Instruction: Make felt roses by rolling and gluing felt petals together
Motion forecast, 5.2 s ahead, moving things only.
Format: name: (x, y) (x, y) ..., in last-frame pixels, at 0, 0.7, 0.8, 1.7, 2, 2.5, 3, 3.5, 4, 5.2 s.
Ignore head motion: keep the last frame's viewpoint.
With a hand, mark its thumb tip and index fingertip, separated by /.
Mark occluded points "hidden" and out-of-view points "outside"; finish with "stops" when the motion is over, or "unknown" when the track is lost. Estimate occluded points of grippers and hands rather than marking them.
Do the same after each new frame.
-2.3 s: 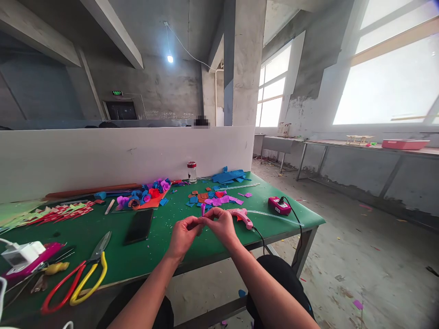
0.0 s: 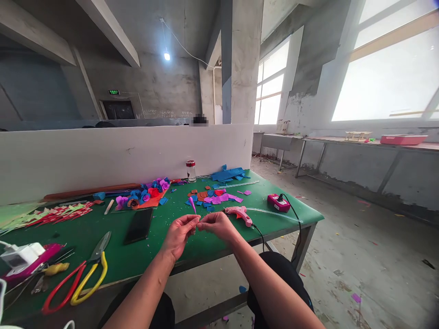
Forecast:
purple felt bud on wire stem: (193, 204) (189, 209) (189, 210) (192, 213) (163, 204) (171, 206) (172, 204) (178, 206) (150, 207) (198, 216)
left hand: (200, 219)/(199, 217) (195, 218)/(193, 218) (195, 218)/(193, 219) (198, 221)/(195, 221) (171, 208)/(170, 208) (178, 208)/(177, 209) (179, 208)/(178, 209) (184, 210)/(182, 211) (158, 211)/(158, 212) (201, 225)/(201, 226)
right hand: (196, 226)/(198, 228) (191, 233)/(194, 235) (192, 230)/(193, 231) (194, 225)/(195, 230) (187, 244)/(189, 249) (182, 229)/(179, 233) (173, 234)/(172, 228) (178, 233)/(180, 238) unknown

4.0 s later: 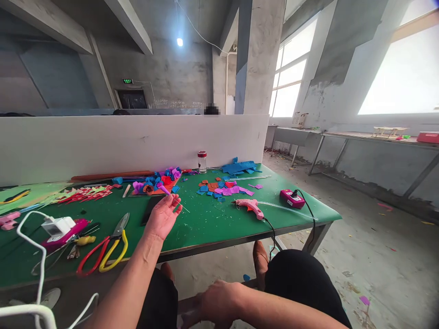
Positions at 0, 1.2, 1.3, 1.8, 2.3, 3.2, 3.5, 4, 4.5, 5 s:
purple felt bud on wire stem: (165, 191) (211, 203) (208, 202) (185, 195) (205, 199) (207, 198) (200, 197) (206, 199) (188, 179) (193, 180)
left hand: (173, 196)/(172, 197) (214, 212)/(214, 213) (211, 209)/(211, 210) (192, 199)/(190, 200) (209, 205)/(208, 207) (213, 206)/(210, 207) (207, 202)/(205, 203) (213, 206)/(210, 206) (195, 188)/(192, 190) (192, 187)/(191, 193)

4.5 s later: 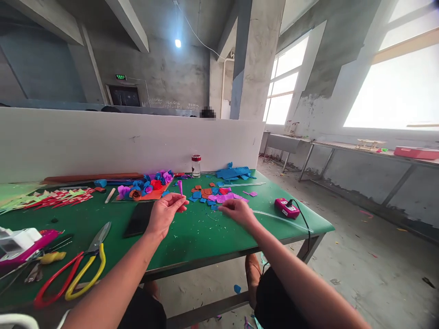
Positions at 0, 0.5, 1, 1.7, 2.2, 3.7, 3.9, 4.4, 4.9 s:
purple felt bud on wire stem: (180, 187) (186, 187) (182, 196) (174, 197) (177, 198) (180, 197) (181, 198) (185, 200) (180, 197)
orange felt petal: hidden hidden (210, 187) (190, 207) (190, 207) (194, 207) (191, 209) (195, 211) (194, 212)
left hand: (188, 198)/(185, 200) (185, 196)/(184, 202) (187, 202)/(184, 208) (187, 204)/(185, 210) (190, 208)/(185, 213) (194, 208)/(190, 212) (194, 209)/(192, 214) (194, 212)/(194, 215) (193, 211)/(189, 215)
right hand: (218, 207)/(219, 211) (210, 191)/(211, 190) (212, 188)/(213, 188) (191, 206)/(194, 212) (195, 208)/(197, 206) (197, 210)/(198, 212) (193, 211)/(194, 213) (198, 212)/(198, 215) (199, 218)/(195, 218)

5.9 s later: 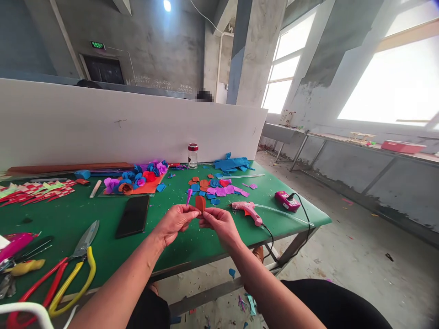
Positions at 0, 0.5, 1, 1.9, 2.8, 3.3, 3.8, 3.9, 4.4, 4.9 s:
purple felt bud on wire stem: (189, 196) (187, 197) (179, 196) (207, 204) (191, 209) stops
orange felt petal: (200, 204) (200, 210) (201, 210) (212, 226) (212, 220) (214, 220) (217, 221) (217, 220) (214, 222) (215, 223)
red and yellow handled scissors: (70, 262) (70, 262) (70, 262) (70, 262) (70, 262) (69, 260) (133, 275) (152, 280) (191, 292) (191, 292)
left hand: (202, 213)/(199, 216) (205, 210)/(198, 214) (196, 209)/(187, 211) (212, 221)/(205, 223) (131, 225)/(126, 226) (71, 270)/(64, 268) unknown
right hand: (203, 213)/(200, 213) (202, 218)/(198, 221) (209, 217)/(213, 220) (220, 204)/(204, 221) (210, 217)/(210, 217) (211, 222)/(211, 222) (213, 224)/(215, 223) (212, 223)/(215, 223) (210, 224)/(213, 224) (209, 226)/(212, 226)

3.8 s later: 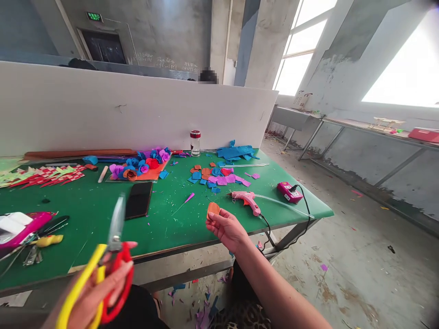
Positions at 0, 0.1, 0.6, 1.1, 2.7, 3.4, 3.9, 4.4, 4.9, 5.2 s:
orange felt petal: (213, 210) (213, 209) (210, 211) (210, 212) (208, 218) (208, 220) (205, 223) (205, 224) stops
red and yellow handled scissors: (131, 257) (147, 263) (183, 274) (183, 275) (185, 277) (187, 277) (186, 276) (186, 278) stops
right hand: (209, 213)/(211, 212) (208, 212)/(211, 211) (205, 214)/(209, 213) (204, 216)/(208, 215) (207, 226)/(206, 217) (208, 221)/(206, 224) (205, 224)/(205, 228) (204, 226)/(204, 229) stops

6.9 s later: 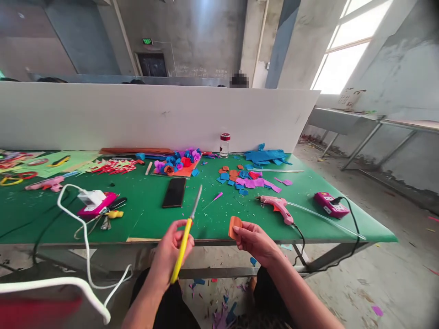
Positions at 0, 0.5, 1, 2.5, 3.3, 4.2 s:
orange felt petal: (235, 227) (235, 223) (234, 224) (229, 211) (235, 216) (231, 218)
red and yellow handled scissors: (188, 228) (144, 209) stops
pink hot glue gun: (278, 206) (278, 206) (278, 206) (278, 206) (277, 197) (269, 208)
left hand: (198, 238)/(191, 227) (148, 214)/(140, 215) (164, 202)/(162, 202) (233, 210)/(227, 211) (233, 211)/(230, 214) (226, 215)/(227, 217)
right hand: (234, 227)/(234, 233) (236, 225)/(234, 225) (234, 225)/(236, 225) (253, 182)/(252, 185) (277, 199)/(277, 203) (275, 211)/(269, 215)

